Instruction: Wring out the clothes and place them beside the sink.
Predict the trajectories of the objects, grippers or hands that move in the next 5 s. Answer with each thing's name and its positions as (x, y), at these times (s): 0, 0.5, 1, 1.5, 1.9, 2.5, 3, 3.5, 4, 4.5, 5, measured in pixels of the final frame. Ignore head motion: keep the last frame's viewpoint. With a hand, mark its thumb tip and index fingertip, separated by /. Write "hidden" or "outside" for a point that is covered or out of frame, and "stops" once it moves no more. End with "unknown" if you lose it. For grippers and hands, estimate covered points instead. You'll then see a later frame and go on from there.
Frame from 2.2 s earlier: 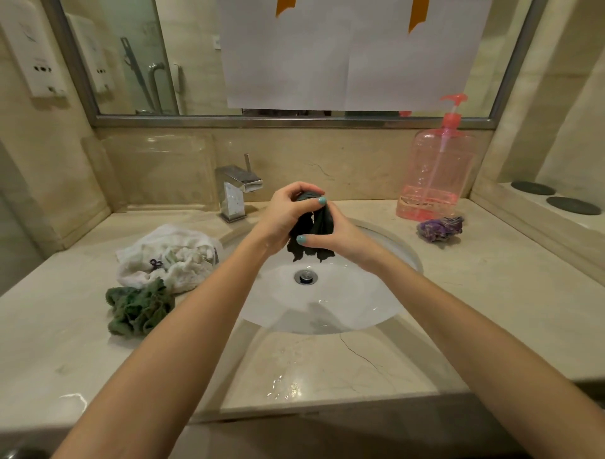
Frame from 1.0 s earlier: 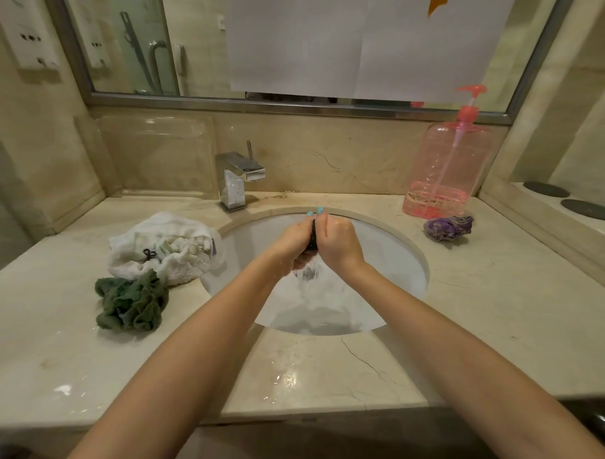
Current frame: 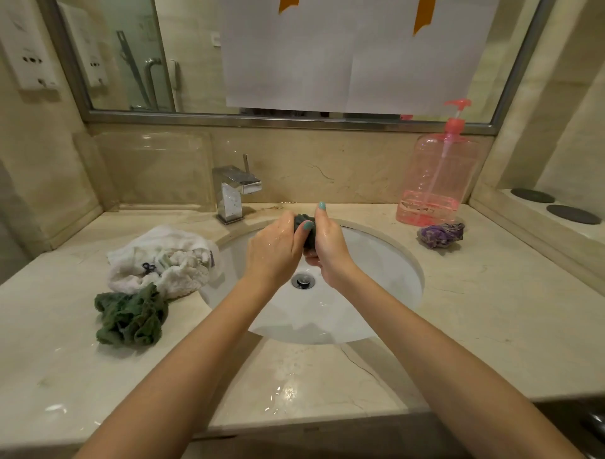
dark teal cloth: (305, 230) (303, 246) (308, 242) (315, 243) (314, 248) (326, 258) (475, 237) (477, 256) (462, 257) stops
olive green cloth: (130, 316) (130, 316) (130, 316) (130, 316) (130, 316) (130, 316) (130, 316) (130, 316) (130, 316) (136, 318) (268, 236)
left hand: (307, 215)/(294, 228) (294, 223)/(301, 256) (304, 227)/(301, 235) (319, 225)/(304, 239) (307, 225)/(315, 263) (318, 234)/(324, 262) (447, 244)/(437, 237) (435, 245)/(421, 230) (214, 244)/(215, 239) (136, 313)/(134, 302) (267, 193)/(264, 197)
right hand: (320, 203)/(307, 234) (305, 214)/(307, 251) (317, 223)/(305, 240) (318, 215)/(319, 234) (315, 217)/(318, 239) (316, 229)/(317, 238) (459, 242)/(454, 225) (445, 241)/(445, 228) (229, 258)/(226, 250) (160, 278)/(160, 280) (287, 143)/(286, 152)

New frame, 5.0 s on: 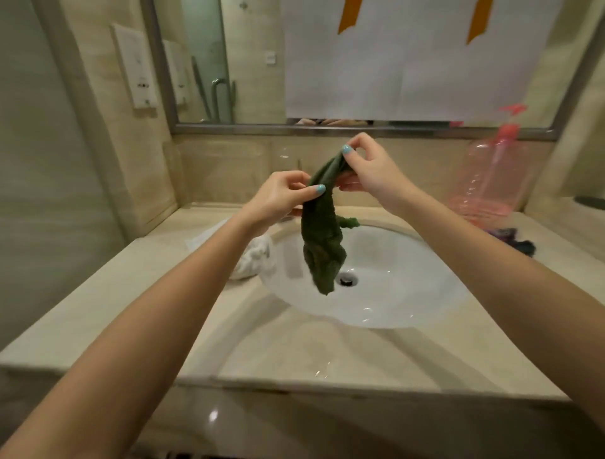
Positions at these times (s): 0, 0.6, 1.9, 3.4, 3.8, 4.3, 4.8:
olive green cloth: (323, 227) (387, 231) (378, 256) (376, 224) (370, 229) (355, 219) (357, 223)
left hand: (324, 190)/(321, 194) (364, 198)/(362, 209) (365, 259)/(358, 257) (361, 207)/(356, 198) (379, 239)/(373, 211) (347, 202)/(346, 205) (366, 211)/(365, 202)
right hand: (343, 148)/(342, 156) (432, 166)/(429, 163) (399, 244)/(399, 248) (389, 213)/(390, 215) (366, 206)/(362, 211) (361, 211)/(338, 216) (367, 204)/(350, 214)

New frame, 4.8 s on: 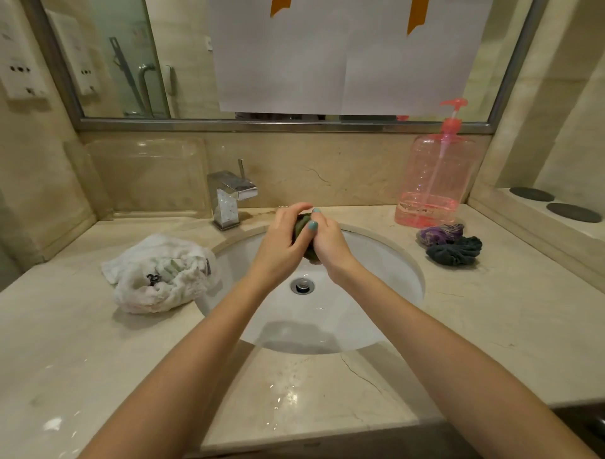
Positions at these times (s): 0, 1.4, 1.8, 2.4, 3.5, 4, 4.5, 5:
olive green cloth: (305, 233) (311, 243) (307, 257) (305, 250) (401, 250) (480, 271) (470, 272) (470, 272)
cream cloth with black flower: (161, 283) (161, 283) (161, 283) (161, 283) (161, 283) (161, 283) (161, 283) (172, 276)
left hand: (314, 219)/(313, 207) (324, 247)/(317, 212) (307, 230)/(290, 250) (298, 232)/(295, 247) (396, 221)/(401, 239) (464, 264)/(463, 258) (355, 233)/(358, 227) (142, 286)/(136, 266)
right hand: (316, 210)/(298, 221) (311, 228)/(306, 240) (315, 224)/(300, 252) (307, 214)/(308, 250) (403, 222)/(402, 240) (488, 262)/(481, 261) (395, 221)/(389, 218) (168, 278)/(179, 255)

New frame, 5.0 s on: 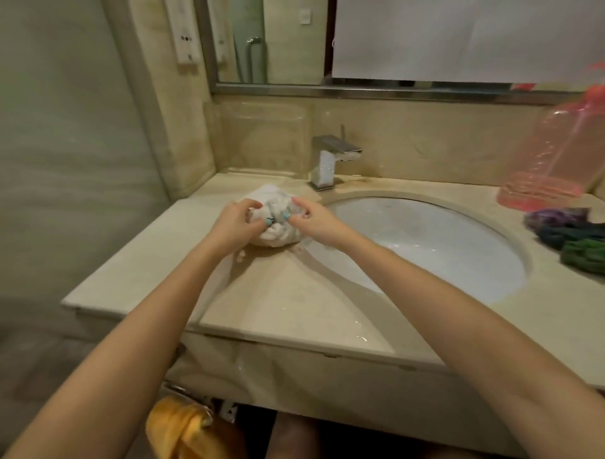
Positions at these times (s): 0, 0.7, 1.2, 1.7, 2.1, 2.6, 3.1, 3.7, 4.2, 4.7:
cream cloth with black flower: (277, 223) (399, 191) (432, 215) (411, 199) (427, 212) (414, 201) (419, 189) (426, 202) (422, 213) (403, 199)
left hand: (265, 222)/(259, 206) (383, 134)/(393, 129) (443, 91)/(440, 100) (410, 118)/(404, 132) (450, 136)/(446, 136) (468, 105)/(465, 105) (420, 84)/(423, 81) (431, 181)/(421, 153) (451, 179)/(441, 174) (407, 154)/(389, 158)
right hand: (286, 218)/(292, 202) (445, 114)/(454, 126) (505, 167)/(489, 171) (482, 124)/(467, 117) (458, 106)/(463, 115) (474, 120)/(455, 112) (432, 194)/(429, 181) (435, 169)/(427, 156) (446, 150)/(446, 159) (442, 172)/(398, 183)

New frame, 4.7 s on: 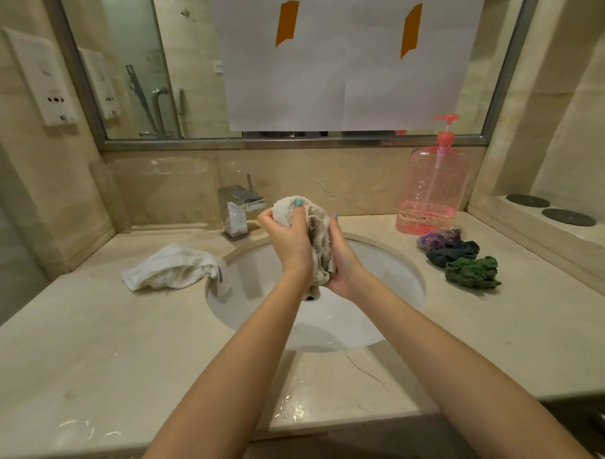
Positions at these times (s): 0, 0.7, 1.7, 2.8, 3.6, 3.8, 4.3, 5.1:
cream cloth with black flower: (312, 240) (317, 262) (328, 245) (336, 260) (324, 275) (320, 284) (322, 262) (329, 264)
left hand: (298, 204)/(283, 209) (298, 222)/(300, 248) (322, 220)/(313, 247) (329, 253)/(316, 254) (308, 248)/(316, 283) (306, 264)/(316, 286) (303, 241)/(295, 261) (341, 285)/(316, 265)
right hand: (333, 217)/(297, 231) (323, 227)/(326, 257) (331, 232)/(335, 245) (339, 224)/(335, 249) (332, 227)/(337, 250) (318, 233)/(328, 254) (329, 237)/(311, 249) (325, 236)/(328, 248)

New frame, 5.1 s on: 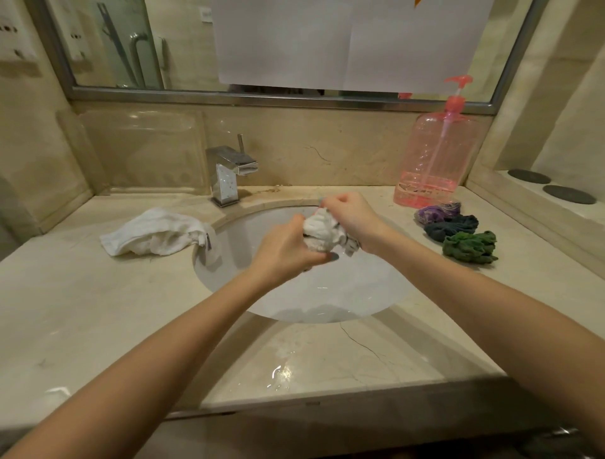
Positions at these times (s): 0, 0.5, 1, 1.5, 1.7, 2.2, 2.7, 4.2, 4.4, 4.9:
cream cloth with black flower: (326, 234) (329, 237) (320, 250) (315, 258) (308, 241) (322, 247) (321, 254) (463, 242) (452, 261) (478, 252)
left hand: (338, 256)/(312, 234) (319, 249)/(303, 229) (341, 273)/(329, 269) (314, 223)/(329, 262) (316, 234)/(315, 249) (342, 260)/(314, 247) (337, 253)/(328, 262) (484, 255)/(470, 239) (480, 265)/(465, 250) (396, 224)/(385, 208)
right hand: (323, 204)/(325, 217) (324, 227)/(325, 236) (317, 218)/(336, 234) (307, 204)/(317, 235) (302, 209)/(303, 227) (291, 220)/(308, 223) (295, 209)/(312, 219) (510, 212)/(500, 225) (496, 246)/(489, 250) (424, 213)/(423, 207)

